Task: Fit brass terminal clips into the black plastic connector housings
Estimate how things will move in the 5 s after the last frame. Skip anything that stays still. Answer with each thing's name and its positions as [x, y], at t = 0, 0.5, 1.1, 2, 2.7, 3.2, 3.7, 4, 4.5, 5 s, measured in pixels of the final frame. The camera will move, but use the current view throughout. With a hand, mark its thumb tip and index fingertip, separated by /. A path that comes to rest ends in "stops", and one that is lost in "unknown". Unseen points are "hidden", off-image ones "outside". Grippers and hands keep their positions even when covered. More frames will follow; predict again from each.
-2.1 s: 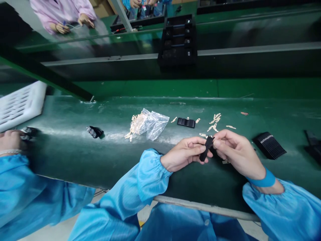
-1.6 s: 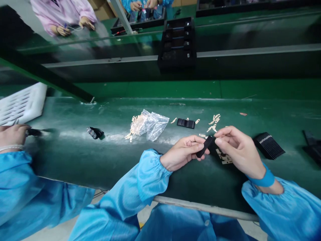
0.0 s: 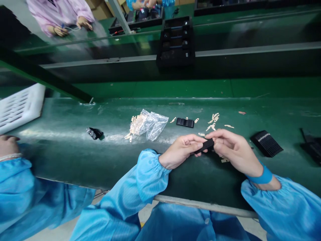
black plastic connector housing: [205, 146] [206, 147] [220, 85] hidden hidden hidden hidden hidden hidden hidden
black plastic connector housing: [185, 123] [185, 123] [185, 123] [184, 123] [186, 130] [195, 141] [187, 137] [188, 137] [193, 143] [193, 142]
small black insert with brass terminal clip: hidden hidden hidden [227, 145] [207, 136] [205, 138] stops
left hand: [206, 145]/[207, 144] [207, 145]/[208, 145] [186, 127]/[189, 124] [179, 126]/[183, 120] [194, 132]/[190, 130] [202, 142]/[204, 139] [194, 135]/[197, 137] [196, 138]/[198, 128] [199, 141]/[202, 140] [200, 141]/[202, 141]
right hand: [212, 143]/[208, 138] [218, 133]/[211, 137] [221, 127]/[218, 123] [226, 146]/[230, 145] [211, 137]/[210, 135] [204, 139]/[206, 141] [206, 140]/[207, 140] [209, 140]/[207, 139] [207, 142]/[205, 142] [207, 141]/[205, 143]

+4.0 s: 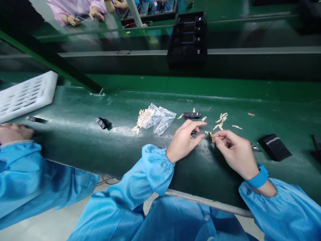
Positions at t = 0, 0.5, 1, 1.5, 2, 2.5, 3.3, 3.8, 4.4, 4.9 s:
black plastic connector housing: [194, 134] [199, 140] [199, 140] [197, 139] [196, 138] [201, 141] [195, 140] [209, 134] [211, 135] [212, 135]
left hand: [203, 135]/[205, 127] [206, 139]/[208, 138] [207, 139]/[208, 140] [206, 139]/[208, 139] [204, 136]/[201, 131] [208, 142]/[206, 136] [198, 126]/[205, 129] [206, 134]/[210, 129] [207, 141]/[213, 132] [206, 141]/[213, 131]
right hand: [215, 139]/[213, 138] [214, 140]/[211, 141] [214, 140]/[211, 141] [215, 139]/[213, 139] [222, 127]/[219, 127] [212, 138]/[218, 149] [217, 133]/[221, 135] [211, 137]/[216, 138] stops

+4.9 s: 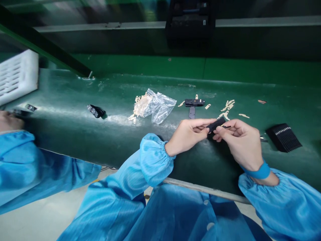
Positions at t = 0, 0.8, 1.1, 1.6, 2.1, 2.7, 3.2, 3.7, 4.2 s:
black plastic connector housing: [216, 125] [216, 125] [216, 125] [215, 125] [209, 126] [213, 128] [213, 128] [215, 129] [213, 127]
left hand: [210, 131]/[218, 120] [211, 131]/[219, 121] [211, 131]/[219, 121] [212, 132]/[218, 121] [214, 125]/[210, 122] [215, 135]/[210, 132] [214, 134]/[210, 131] [213, 134]/[216, 130] [215, 130]/[213, 126]
right hand: [215, 127]/[220, 130] [215, 127]/[221, 130] [215, 128]/[221, 130] [218, 128]/[222, 129] [225, 126]/[226, 124] [219, 130]/[219, 132] [220, 131]/[221, 133] [219, 129]/[222, 131] [220, 127]/[222, 128]

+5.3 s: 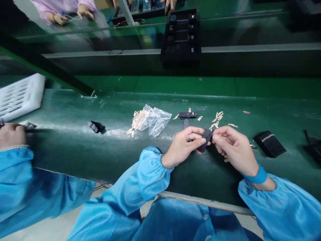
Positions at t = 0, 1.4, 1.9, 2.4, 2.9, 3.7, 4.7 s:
black plastic connector housing: [205, 140] [202, 142] [202, 142] [204, 142] [205, 143] [206, 150] [246, 87]
black plastic connector housing: [186, 123] [186, 123] [186, 123] [186, 123] [186, 123] [186, 123] [188, 133]
left hand: [208, 141]/[206, 134] [209, 140]/[204, 137] [208, 140]/[207, 137] [207, 140]/[210, 137] [208, 141]/[211, 138] [210, 148]/[213, 146] [187, 133]/[194, 130]
right hand: [213, 136]/[213, 137] [212, 136]/[214, 133] [216, 137]/[216, 134] [216, 138]/[217, 140] [216, 137]/[217, 140] [216, 145]/[215, 144] [235, 122]/[233, 120]

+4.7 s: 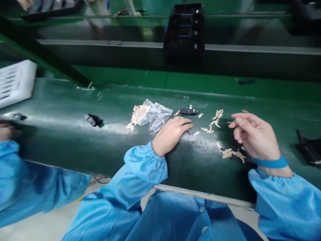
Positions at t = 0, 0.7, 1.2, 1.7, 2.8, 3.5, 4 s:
black plastic connector housing: [190, 129] [196, 128] [201, 134] [198, 130] [195, 130] [198, 133] [194, 128]
small black insert with brass terminal clip: hidden hidden hidden [204, 138] [206, 130] [206, 136] [200, 127]
left hand: [188, 130]/[195, 127] [197, 130]/[198, 127] [208, 138]/[202, 139] [203, 134]/[200, 133] [201, 134]/[200, 132] [203, 138]/[202, 138] [196, 130]/[198, 128]
right hand: [236, 120]/[233, 118] [222, 140]/[222, 143] [210, 138]/[210, 139] [207, 139]/[206, 140] [211, 135]/[211, 132] [209, 137]/[207, 139] [217, 126]/[217, 131]

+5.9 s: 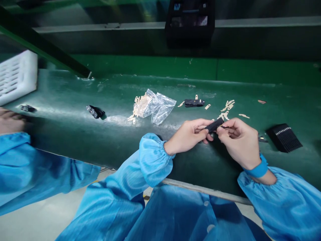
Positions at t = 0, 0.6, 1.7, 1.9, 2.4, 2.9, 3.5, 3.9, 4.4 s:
left hand: [209, 132]/[219, 124] [212, 132]/[218, 126] [212, 132]/[218, 126] [212, 133]/[218, 126] [214, 134]/[219, 127] [214, 134]/[219, 128] [214, 133]/[215, 128] [213, 131]/[212, 128] [210, 126]/[212, 123]
right hand: [218, 130]/[221, 130] [217, 129]/[221, 131] [218, 130]/[221, 131] [218, 129]/[222, 131] [219, 129]/[222, 131] [218, 129]/[221, 130] [217, 130]/[220, 132] [218, 127]/[227, 120] [221, 126]/[221, 125]

